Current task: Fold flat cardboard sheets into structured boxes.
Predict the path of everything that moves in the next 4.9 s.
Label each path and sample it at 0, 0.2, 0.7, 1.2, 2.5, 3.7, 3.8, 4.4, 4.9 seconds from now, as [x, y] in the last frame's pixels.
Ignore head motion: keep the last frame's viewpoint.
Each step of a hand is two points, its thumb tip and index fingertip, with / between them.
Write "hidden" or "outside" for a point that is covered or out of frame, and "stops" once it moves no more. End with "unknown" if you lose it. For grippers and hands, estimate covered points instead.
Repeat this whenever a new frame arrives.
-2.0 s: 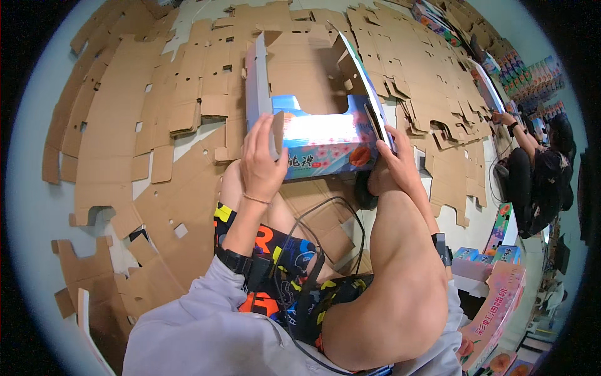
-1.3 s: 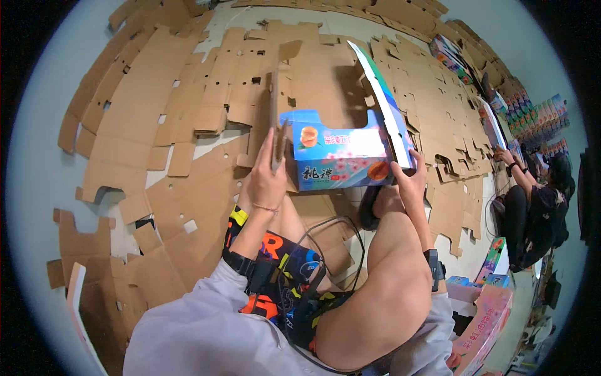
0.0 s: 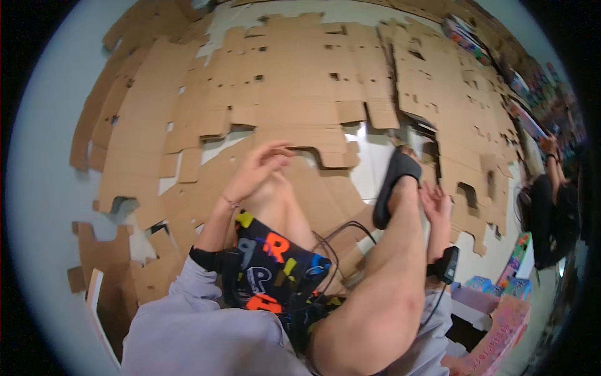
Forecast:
black smartphone: [159, 227] [159, 227] [162, 226] [166, 242] [159, 228] stops
die-cut cardboard sheet with blue peach print: [296, 94] [296, 94] [296, 94] [296, 94] [296, 94] [307, 130] [309, 124] [284, 69] [314, 41]
left hand: [282, 159]/[289, 145] [186, 204]/[182, 195] [151, 226]/[151, 222] [173, 242]/[161, 234] [224, 223]/[211, 206] [197, 247]/[189, 235] [194, 245]/[185, 233] [203, 230]/[187, 220] [206, 224]/[189, 215]
right hand: [440, 184]/[433, 182] [457, 186]/[455, 179] [409, 256]/[408, 254] [433, 237]/[429, 233] [320, 133]/[322, 124] [328, 142]/[330, 122] [328, 142]/[330, 123] [332, 91]/[340, 87] [378, 41]/[388, 36]

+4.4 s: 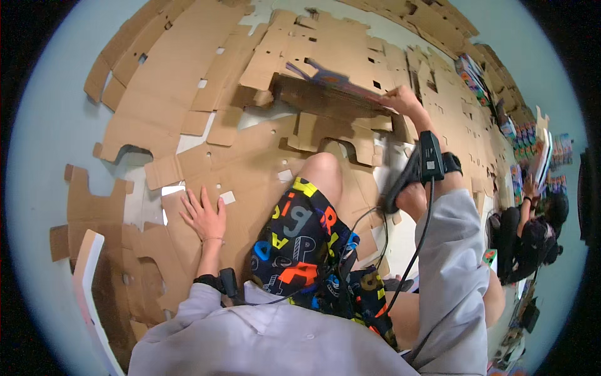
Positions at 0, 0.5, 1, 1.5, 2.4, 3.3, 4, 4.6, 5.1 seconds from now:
die-cut cardboard sheet with blue peach print: [333, 66] [379, 57] [341, 97] [338, 104] [366, 111] [332, 88] [342, 90] [349, 94] [352, 95]
left hand: [217, 201]/[200, 187] [219, 195]/[202, 182] [196, 200]/[180, 189] [207, 181]/[199, 176] [335, 120]/[326, 126] [292, 90]/[293, 90] [328, 97]/[313, 96] [334, 102]/[307, 95] [338, 106]/[309, 99]
right hand: [379, 101]/[383, 99] [443, 85]/[446, 82] [361, 176]/[368, 172] [365, 184]/[375, 159] [437, 172]/[421, 166] [368, 150]/[380, 140] [376, 140]/[366, 142] [379, 140]/[377, 141] [381, 142]/[381, 140]

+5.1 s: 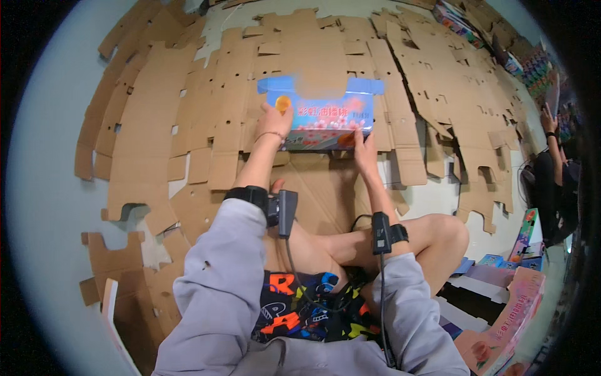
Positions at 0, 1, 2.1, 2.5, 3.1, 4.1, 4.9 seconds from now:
left hand: [292, 106]/[265, 109] [284, 110]/[263, 107] [278, 109]/[266, 106] [285, 111]/[265, 105] [282, 111]/[260, 108] [279, 112]/[257, 110] [278, 114]/[260, 108]
right hand: [356, 126]/[360, 123] [351, 127]/[354, 130] [350, 128]/[354, 130] [350, 128]/[354, 131] [350, 127]/[355, 131] [348, 129]/[351, 134] [347, 130]/[350, 135]

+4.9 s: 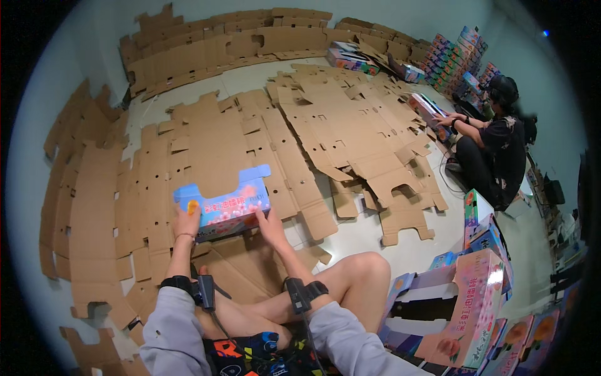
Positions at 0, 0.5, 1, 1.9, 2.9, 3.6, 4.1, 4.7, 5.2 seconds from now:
die-cut cardboard sheet with blue peach print: [216, 172] [217, 174] [218, 174] [220, 167] [221, 160] [222, 166] [222, 180] [230, 174] [233, 177]
left hand: [198, 207]/[184, 204] [201, 208]/[193, 207] [203, 207]/[186, 204] [201, 203]/[185, 205] [191, 188]/[189, 186] [178, 194]/[186, 194] [192, 212]/[192, 220] [186, 214]/[194, 211] [209, 229]/[212, 228]
right hand: [257, 207]/[264, 209] [259, 209]/[266, 208] [261, 210]/[270, 212] [260, 213]/[266, 207] [259, 205]/[264, 201] [262, 201]/[264, 202] [262, 206]/[267, 218] [289, 192]/[286, 192] [292, 201]/[295, 204]

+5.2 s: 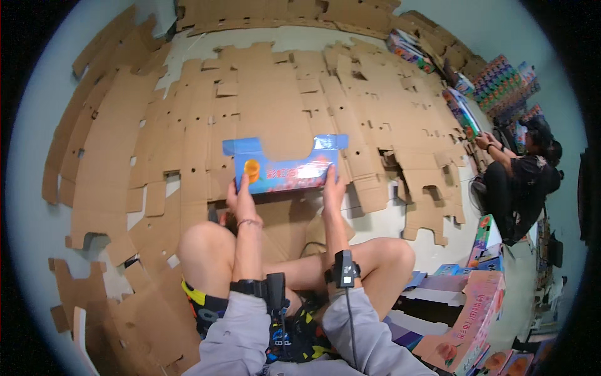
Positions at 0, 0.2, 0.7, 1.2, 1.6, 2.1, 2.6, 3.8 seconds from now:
die-cut cardboard sheet with blue peach print: [279, 127] [284, 124] [286, 124] [278, 126] [280, 130] [274, 128] [273, 133] [282, 150]
left hand: [241, 174]/[243, 174] [246, 172]/[251, 174] [240, 167]/[239, 172] [232, 170]/[233, 174] [234, 170]/[238, 175] [239, 183]/[242, 183] outside [307, 316]/[299, 311]
right hand: [332, 168]/[331, 171] [343, 169]/[330, 174] [348, 166]/[332, 170] [352, 167]/[328, 161] [336, 166]/[323, 166] [328, 163]/[316, 166] [331, 162]/[319, 165] [334, 159]/[323, 161]

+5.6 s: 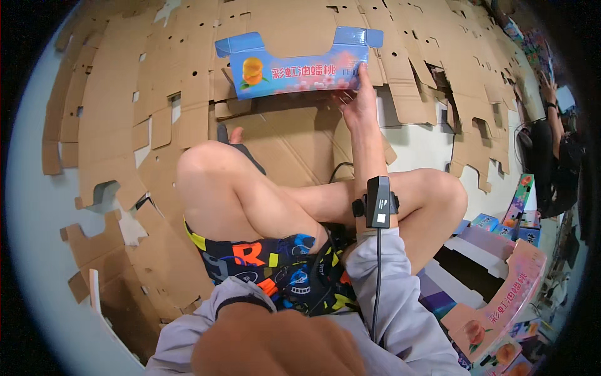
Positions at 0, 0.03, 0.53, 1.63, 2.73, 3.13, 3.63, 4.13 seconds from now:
die-cut cardboard sheet with blue peach print: [299, 39] [302, 40] [287, 43] [302, 43] [298, 23] [291, 28] [294, 32] [296, 28]
left hand: outside outside outside outside [178, 199]/[181, 202] [188, 211]/[198, 206] [198, 207]/[200, 207] [193, 200]/[190, 186]
right hand: [363, 65]/[346, 70] [365, 66]/[348, 70] [364, 64]/[347, 68] [369, 65]/[352, 75] [359, 64]/[342, 71] [358, 69]/[343, 74] [361, 72]/[344, 77] [358, 76]/[343, 79]

